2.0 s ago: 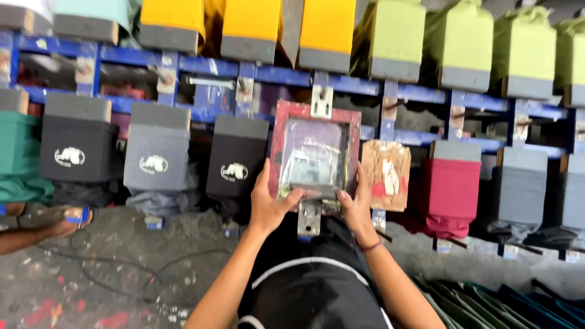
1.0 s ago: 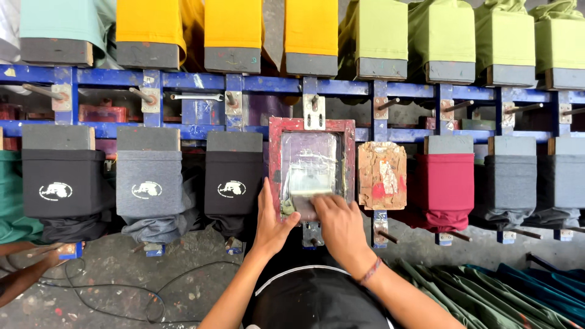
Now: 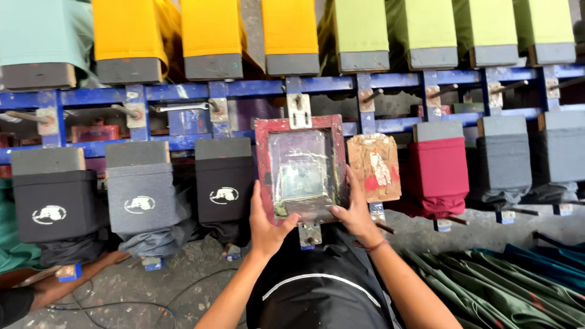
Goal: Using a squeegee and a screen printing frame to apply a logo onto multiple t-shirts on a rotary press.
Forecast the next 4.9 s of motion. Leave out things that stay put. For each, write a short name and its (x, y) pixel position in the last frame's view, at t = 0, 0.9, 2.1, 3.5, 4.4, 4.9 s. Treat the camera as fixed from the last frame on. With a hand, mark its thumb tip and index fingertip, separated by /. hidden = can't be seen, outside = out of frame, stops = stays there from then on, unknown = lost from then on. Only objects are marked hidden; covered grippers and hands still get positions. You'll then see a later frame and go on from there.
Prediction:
red screen printing frame: (302, 170) (473, 158) (469, 158) (547, 148) (548, 148) (542, 148)
small dark squeegee: (306, 208) (482, 182) (459, 194) (554, 175) (529, 168) (432, 198)
left hand: (301, 220)/(258, 182) (496, 183)/(424, 166) (484, 200)/(417, 166) outside/(504, 155) (567, 181)/(491, 157) (562, 193)/(492, 159)
right hand: (326, 211)/(345, 166) (507, 173)/(497, 152) (478, 195)/(466, 192) (572, 170)/(556, 144) (537, 170)/(533, 171) (566, 204)/(575, 161)

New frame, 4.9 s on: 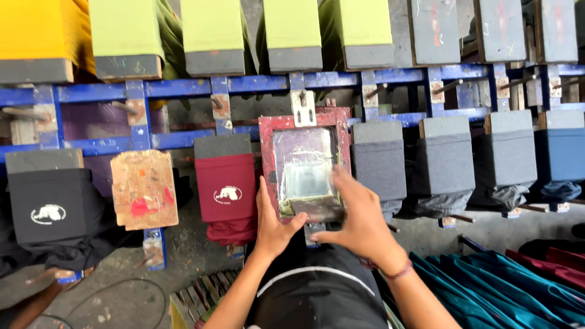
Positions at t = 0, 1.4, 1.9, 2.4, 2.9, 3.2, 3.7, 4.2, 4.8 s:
red screen printing frame: (304, 166) (393, 157) (394, 160) (397, 158) (474, 154) (477, 154) (474, 151) (472, 153) (553, 155)
small dark squeegee: (313, 207) (313, 207) (350, 205) (358, 200) (420, 186) (426, 193) (445, 185) (485, 187) (566, 184)
left hand: (309, 220)/(261, 177) (395, 198)/(343, 169) (401, 210)/(344, 168) (411, 208)/(348, 169) (498, 177)/(425, 154) (493, 191)/(427, 161) (484, 193)/(421, 162) (485, 200)/(422, 163) (571, 179)/(495, 151)
right hand: (317, 231)/(326, 183) (417, 202)/(432, 155) (400, 199)/(393, 194) (431, 200)/(434, 157) (510, 166)/(501, 148) (508, 186)/(503, 152) (484, 192)/(482, 174) (492, 204)/(500, 168) outside/(570, 148)

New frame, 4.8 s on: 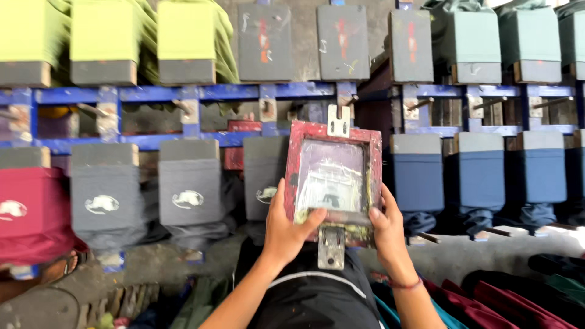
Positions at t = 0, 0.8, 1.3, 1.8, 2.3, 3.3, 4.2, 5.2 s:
red screen printing frame: (333, 184) (358, 174) (360, 172) (359, 172) (436, 176) (436, 172) (459, 176) (512, 171)
small dark squeegee: (336, 218) (371, 208) (359, 209) (366, 210) (446, 205) (436, 196) (466, 215) (529, 201)
left hand: (322, 212)/(278, 176) (355, 212)/(310, 181) (363, 221)/(311, 178) (362, 219)/(312, 179) (449, 205)/(384, 175) (444, 217)/(386, 186) (469, 219)/(403, 184) (526, 204)/(458, 180)
right hand: (367, 204)/(376, 175) (383, 213)/(406, 169) (370, 209)/(364, 206) (385, 208)/(403, 166) (473, 190)/(467, 169) (443, 198)/(440, 199) (505, 216)/(494, 175) (542, 211)/(552, 167)

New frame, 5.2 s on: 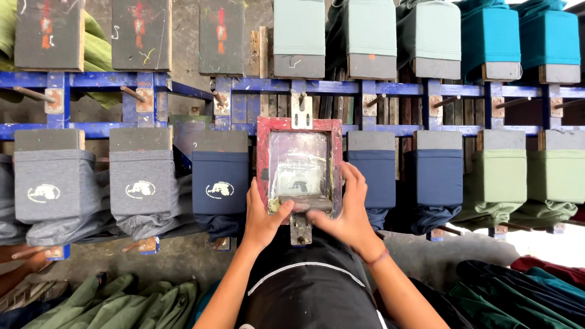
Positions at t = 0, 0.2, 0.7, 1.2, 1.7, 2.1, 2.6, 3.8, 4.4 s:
red screen printing frame: (299, 169) (299, 169) (299, 167) (347, 177) (385, 163) (387, 168) (388, 167) (473, 165) (471, 168)
small dark squeegee: (303, 203) (300, 200) (301, 206) (347, 212) (392, 196) (396, 202) (382, 206) (477, 197) (479, 200)
left hand: (294, 205)/(254, 178) (294, 206)/(255, 177) (294, 213)/(254, 171) (338, 213)/(292, 175) (396, 195)/(340, 168) (390, 204)/(336, 172) (395, 210)/(338, 168) (496, 195)/(424, 167) (480, 195)/(417, 168)
right hand: (310, 214)/(336, 166) (312, 205)/(306, 192) (307, 225)/(313, 185) (380, 209)/(390, 177) (415, 191)/(421, 163) (395, 215)/(419, 166) (392, 209)/(383, 203) (498, 195)/(498, 162) (473, 218)/(489, 175)

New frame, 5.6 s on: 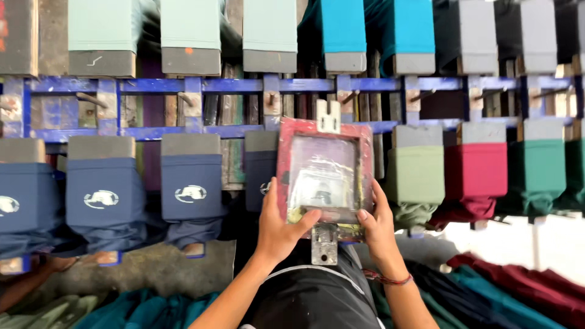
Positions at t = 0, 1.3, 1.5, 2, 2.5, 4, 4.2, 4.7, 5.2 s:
red screen printing frame: (324, 179) (360, 168) (361, 167) (359, 165) (374, 167) (443, 167) (445, 168) (445, 161) (447, 161)
small dark squeegee: (329, 216) (365, 203) (367, 200) (356, 206) (379, 209) (446, 202) (447, 202) (447, 193) (450, 194)
left hand: (319, 222)/(271, 179) (366, 208)/(310, 171) (365, 203)/(311, 169) (364, 212)/(311, 169) (382, 214)/(323, 171) (451, 211)/(391, 172) (452, 209)/(391, 171) (466, 195)/(396, 165) (458, 199)/(392, 168)
right hand: (357, 214)/(370, 179) (390, 206)/(398, 162) (365, 219)/(386, 166) (368, 209)/(357, 204) (407, 214)/(416, 164) (466, 171)/(442, 177) (483, 182)/(484, 157) (468, 194)/(474, 160) (469, 208)/(482, 159)

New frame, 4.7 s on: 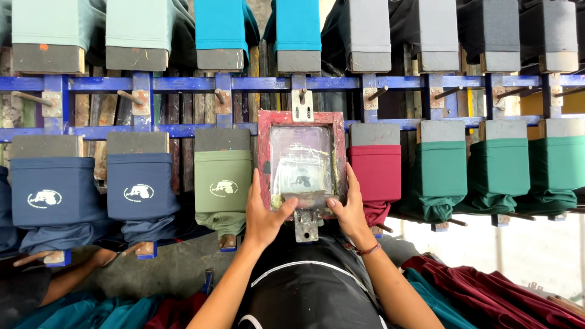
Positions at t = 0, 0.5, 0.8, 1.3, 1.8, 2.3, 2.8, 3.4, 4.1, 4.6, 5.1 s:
red screen printing frame: (302, 165) (302, 165) (302, 166) (301, 165) (368, 174) (394, 160) (392, 165) (393, 164) (395, 162) (470, 157) (466, 159)
small dark squeegee: (303, 199) (303, 200) (303, 187) (305, 204) (368, 205) (399, 194) (397, 200) (388, 171) (400, 197) (479, 180) (472, 192)
left hand: (298, 203)/(254, 169) (297, 207)/(255, 172) (294, 207)/(254, 170) (298, 215)/(254, 170) (367, 210)/(311, 170) (405, 195)/(344, 164) (401, 210)/(343, 173) (400, 208)/(342, 170) (404, 209)/(345, 171) (505, 181)/(428, 160) (481, 197)/(420, 165)
right hand: (324, 201)/(348, 164) (317, 216)/(342, 163) (314, 189)/(307, 188) (311, 228)/(336, 166) (394, 205)/(408, 172) (417, 195)/(428, 154) (418, 208)/(427, 162) (402, 181)/(396, 185) (422, 202)/(433, 160) (500, 171)/(493, 155) (494, 191)/(498, 154)

